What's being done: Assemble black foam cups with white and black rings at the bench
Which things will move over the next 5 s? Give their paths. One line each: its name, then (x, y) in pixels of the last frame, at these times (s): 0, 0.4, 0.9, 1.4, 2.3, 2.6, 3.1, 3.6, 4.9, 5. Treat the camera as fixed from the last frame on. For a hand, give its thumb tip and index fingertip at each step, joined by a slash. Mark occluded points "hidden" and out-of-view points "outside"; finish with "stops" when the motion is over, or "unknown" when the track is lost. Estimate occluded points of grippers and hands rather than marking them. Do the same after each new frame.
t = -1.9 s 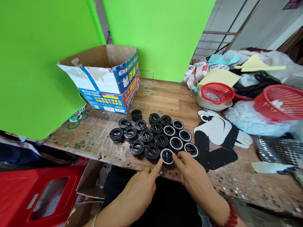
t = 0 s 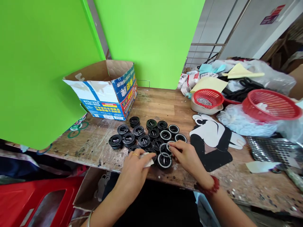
thin white ring: (165, 149) (158, 144) stops
thin white ring: hidden hidden hidden hidden (167, 179) (164, 168) (156, 133) (153, 133) stops
small stack of paper squares: (149, 161) (149, 148) (155, 159) (163, 175) (168, 179) (163, 168) (142, 142) (147, 138) (149, 141) (149, 141)
left hand: (149, 161)/(157, 153) (148, 150)/(154, 146) (150, 151)/(155, 146) (162, 155)/(171, 159) (172, 171)/(176, 170) (166, 161)/(172, 160) (141, 140)/(146, 139) (144, 135)/(149, 135) stops
right hand: (171, 147)/(165, 147) (162, 140)/(160, 143) (164, 148)/(163, 151) (167, 165)/(168, 160) (213, 201)/(215, 200) (167, 160)/(165, 158) (159, 130)/(156, 131) (156, 128)/(154, 131) (155, 137)/(156, 134) (155, 137)/(156, 135)

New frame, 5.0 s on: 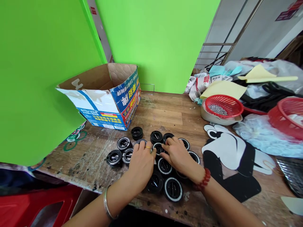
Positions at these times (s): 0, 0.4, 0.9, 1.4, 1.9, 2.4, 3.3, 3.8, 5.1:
white glue bottle: (294, 205) (294, 205) (294, 205) outside (187, 142) (170, 130) (169, 134) (159, 130) outside
thin white ring: hidden hidden (170, 208) (169, 220) (166, 211) (165, 211) (165, 212) (164, 213) (166, 185)
small stack of paper squares: (154, 160) (163, 184) hidden hidden hidden hidden hidden hidden hidden
left hand: (151, 153)/(155, 150) (166, 168)/(168, 168) (179, 204)/(179, 198) (177, 207)/(177, 212) (167, 204)/(170, 208) (165, 204)/(170, 207) (164, 205)/(170, 208) (165, 205)/(170, 209) (171, 176)/(174, 176)
right hand: (161, 154)/(162, 151) (167, 174)/(166, 176) outside (295, 199)/outside (186, 147)/(185, 142) (168, 128)/(176, 135) (167, 135)/(172, 140) (157, 130)/(163, 135) (284, 198)/(293, 193)

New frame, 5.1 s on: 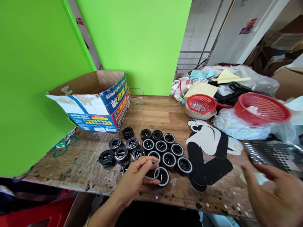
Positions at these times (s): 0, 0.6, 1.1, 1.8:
thin white ring: (151, 170) (159, 133) (157, 135) (157, 135)
left hand: (154, 161)/(159, 163) (150, 137)/(151, 131) (153, 142)/(153, 137) (154, 142)/(153, 138)
right hand: (238, 166)/(246, 162) (162, 129)/(160, 132) (159, 130)/(158, 132) (164, 135)/(160, 137)

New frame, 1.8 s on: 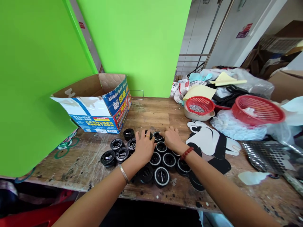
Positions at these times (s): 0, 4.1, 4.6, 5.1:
thin white ring: hidden (241, 192) (240, 190) (200, 176)
right hand: (165, 136)/(161, 138) (252, 196)/(242, 189) (237, 200)/(236, 195) (243, 201)/(244, 205)

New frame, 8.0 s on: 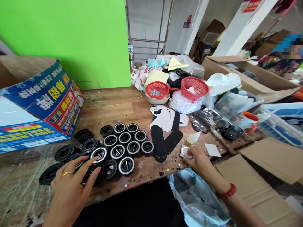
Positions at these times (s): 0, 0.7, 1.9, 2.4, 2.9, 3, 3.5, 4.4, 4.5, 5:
thin white ring: (187, 153) (116, 142) (90, 146) stops
thin white ring: hidden hidden hidden hidden hidden hidden (184, 152) (92, 134) (85, 133) (81, 135)
white paper square: (186, 152) (186, 152) (186, 152) (186, 152) (186, 152) (185, 152) (211, 152) stops
left hand: (95, 168)/(97, 157) (75, 169)/(78, 158) (84, 156)/(83, 148) (80, 155)/(78, 151) (84, 170)/(87, 164) (87, 168)/(90, 162) (92, 166)/(94, 161) (63, 155)/(67, 147) (65, 151)/(69, 143) (73, 143)/(76, 139)
right hand: (186, 156)/(190, 158) (118, 140)/(121, 140) (98, 141)/(99, 144) (100, 145)/(102, 146) (185, 156)/(183, 148) (188, 156)/(187, 149) (185, 157)/(187, 158) (97, 130)/(95, 131) (91, 128)/(87, 129) (91, 129)/(89, 133)

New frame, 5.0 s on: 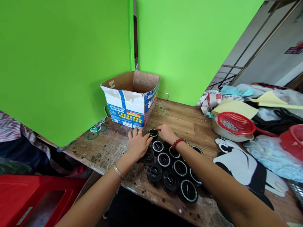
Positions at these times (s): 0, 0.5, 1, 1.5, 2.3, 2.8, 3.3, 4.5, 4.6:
thin white ring: hidden hidden hidden outside outside (177, 179) (172, 180) (183, 183) (183, 183)
left hand: (151, 137)/(150, 134) (154, 138)/(150, 136) (153, 173)/(156, 163) (166, 181)/(167, 172) (157, 179)/(160, 172) (158, 186)/(164, 175) (159, 190)/(167, 180) (185, 197)/(188, 188) (183, 195)/(186, 186)
right hand: (160, 131)/(156, 133) (161, 134)/(159, 135) outside outside outside (183, 174)/(179, 177) (182, 184)/(175, 182) outside outside

